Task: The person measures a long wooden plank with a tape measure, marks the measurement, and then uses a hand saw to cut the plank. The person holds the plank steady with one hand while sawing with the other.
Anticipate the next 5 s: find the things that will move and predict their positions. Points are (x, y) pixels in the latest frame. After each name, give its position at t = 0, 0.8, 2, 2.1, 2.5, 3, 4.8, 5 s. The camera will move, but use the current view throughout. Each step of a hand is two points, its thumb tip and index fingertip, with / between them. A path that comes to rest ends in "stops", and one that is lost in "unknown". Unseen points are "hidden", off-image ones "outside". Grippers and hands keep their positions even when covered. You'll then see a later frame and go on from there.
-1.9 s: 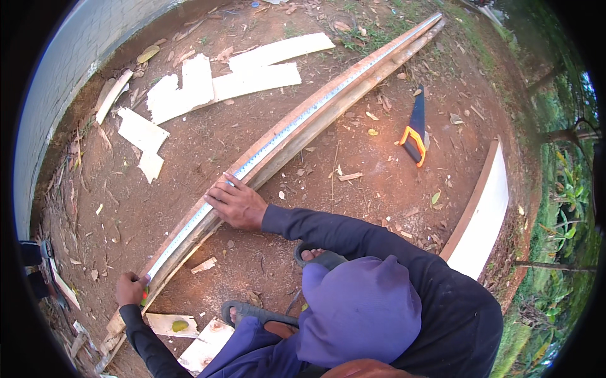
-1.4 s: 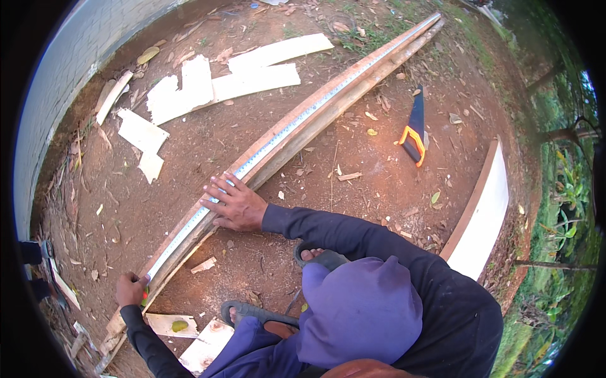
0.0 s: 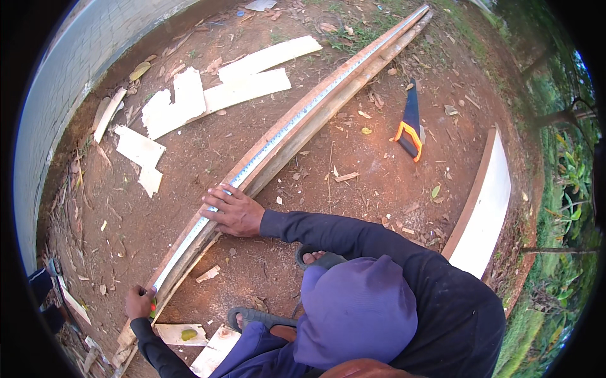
black and green tape measure: (152, 305) (152, 304) (152, 306) (152, 306) (151, 306) (154, 306) (158, 323) (153, 317)
left hand: (153, 291)/(145, 297) (152, 291)/(145, 297) (151, 290)/(144, 297) (151, 290)/(144, 296) (150, 290)/(143, 297) (154, 292)/(146, 297) (161, 289)/(158, 290) (164, 279)/(159, 280)

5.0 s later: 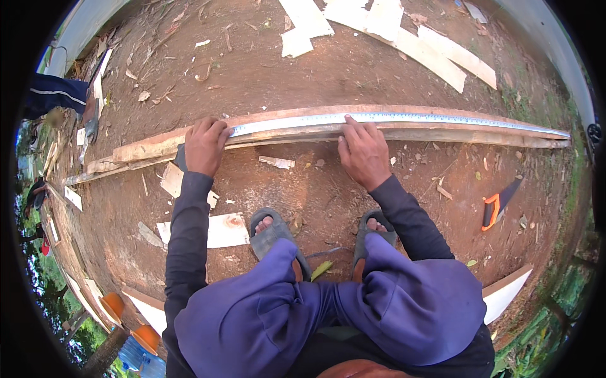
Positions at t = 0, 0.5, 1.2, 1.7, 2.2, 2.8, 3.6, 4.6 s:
black and green tape measure: (182, 156) (247, 174) hidden hidden hidden (279, 161) (274, 163) (286, 176)
left hand: (231, 131)/(224, 129) (284, 120)/(274, 116) (317, 116)/(306, 108) (324, 114)/(309, 111) (324, 115)/(311, 113) (325, 114)/(311, 114) (325, 112)/(311, 114) (313, 113)/(315, 114)
right hand: (342, 141)/(345, 129) (333, 154)/(346, 159) (337, 152)/(349, 157) (338, 155)/(349, 157) (303, 174)/(308, 159) (273, 168)/(283, 152) (261, 161)/(261, 158) (277, 178)/(277, 175)

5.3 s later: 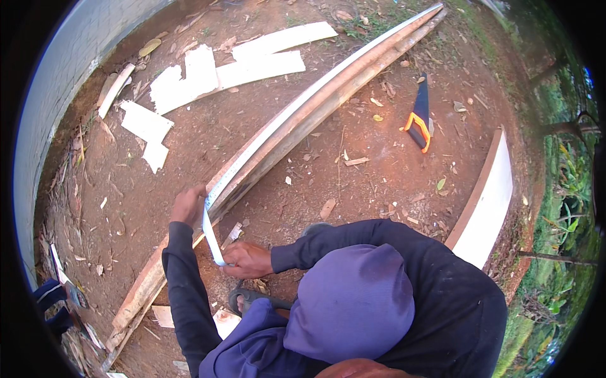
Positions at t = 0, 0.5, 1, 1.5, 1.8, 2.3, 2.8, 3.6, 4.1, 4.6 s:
black and green tape measure: (233, 265) (244, 279) (343, 187) (348, 175) (348, 170) (361, 173) (390, 187) hidden hidden hidden
left hand: (202, 195)/(202, 199) (205, 196)/(205, 197) (199, 199)/(203, 195) (202, 194)/(204, 197) (202, 197)/(204, 196) (202, 196)/(204, 196) (195, 198)/(195, 197) (200, 197)/(205, 193) (208, 188)/(209, 195) (212, 189)/(213, 189)
right hand: (225, 270)/(226, 266) (239, 282)/(245, 279) (352, 165)/(347, 161) (347, 194)/(364, 172) (339, 175)/(354, 167) (352, 177)/(367, 170) (382, 192)/(396, 185) (422, 157)/(430, 143) (410, 128)/(419, 117) (417, 148)/(416, 133)

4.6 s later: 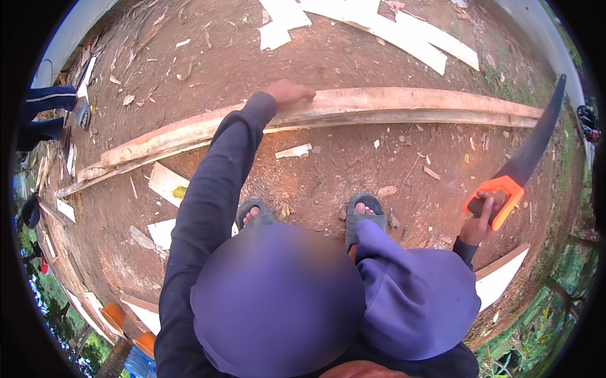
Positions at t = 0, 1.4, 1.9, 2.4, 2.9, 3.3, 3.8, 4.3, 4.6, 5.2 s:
hand saw with orange handle: (514, 175) (349, 162) (350, 171) (340, 172) (336, 151) (338, 160) (334, 137) (343, 171) (340, 176) (338, 155)
left hand: (306, 99)/(303, 100) (306, 99)/(303, 98) (297, 96)/(290, 96) (304, 96)/(288, 97) (304, 96)/(289, 98) (303, 98)/(289, 100) (301, 84)/(283, 97) (297, 83)/(282, 96) (305, 92)/(289, 99) (308, 93)/(288, 99)
right hand: (489, 199)/(495, 190) (332, 197)/(342, 174) (332, 200)/(343, 175) (322, 202)/(336, 177) (319, 190)/(334, 165) (320, 196)/(333, 172) (319, 178)/(333, 154) (326, 208)/(339, 184) (323, 213)/(335, 190) (322, 196)/(336, 172)

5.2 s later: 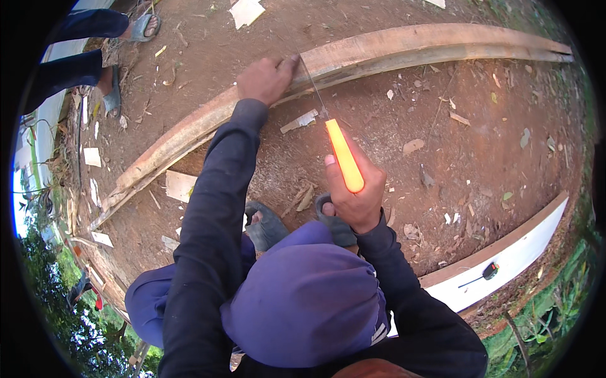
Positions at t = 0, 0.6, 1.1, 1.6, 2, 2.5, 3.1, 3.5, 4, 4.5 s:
hand saw with orange handle: (329, 118) (330, 113) (324, 111) (345, 161) (347, 164) (314, 76) (348, 172) (347, 172) (331, 121) (312, 75)
left hand: (296, 58)/(280, 70) (295, 62)/(282, 71) (285, 55)/(276, 74) (281, 57)/(274, 73) (284, 56)/(276, 68) (287, 57)/(279, 69) (282, 63)/(276, 70) stops
right hand: (333, 168)/(345, 138) (331, 161)/(341, 131) (327, 154)/(338, 124) (347, 200)/(354, 168) (347, 204)/(356, 172) (314, 111)/(324, 89) (343, 192)/(352, 163) (347, 201)/(354, 172) (333, 157)/(342, 131) (317, 123)/(328, 97)

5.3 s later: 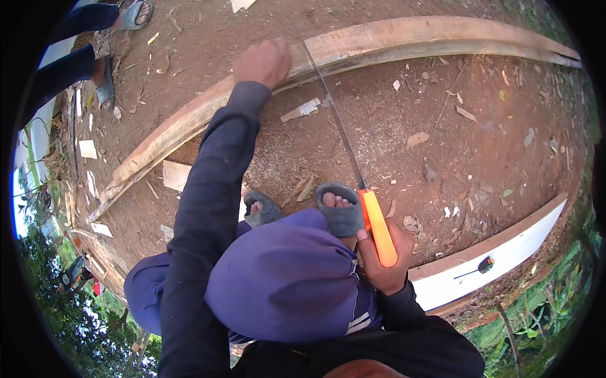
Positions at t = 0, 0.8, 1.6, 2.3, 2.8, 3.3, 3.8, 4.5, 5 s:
hand saw with orange handle: (361, 182) (352, 169) (339, 143) (339, 137) (338, 130) (337, 121) (335, 117) (325, 91) (320, 88)
right hand: (360, 234)/(368, 236) (348, 201)/(352, 200) (341, 180)/(345, 179) (340, 169)/(344, 169) (342, 166)/(344, 167) (339, 162)/(346, 165) (337, 158)/(344, 161) (332, 143)/(337, 147) (332, 140)/(337, 146)

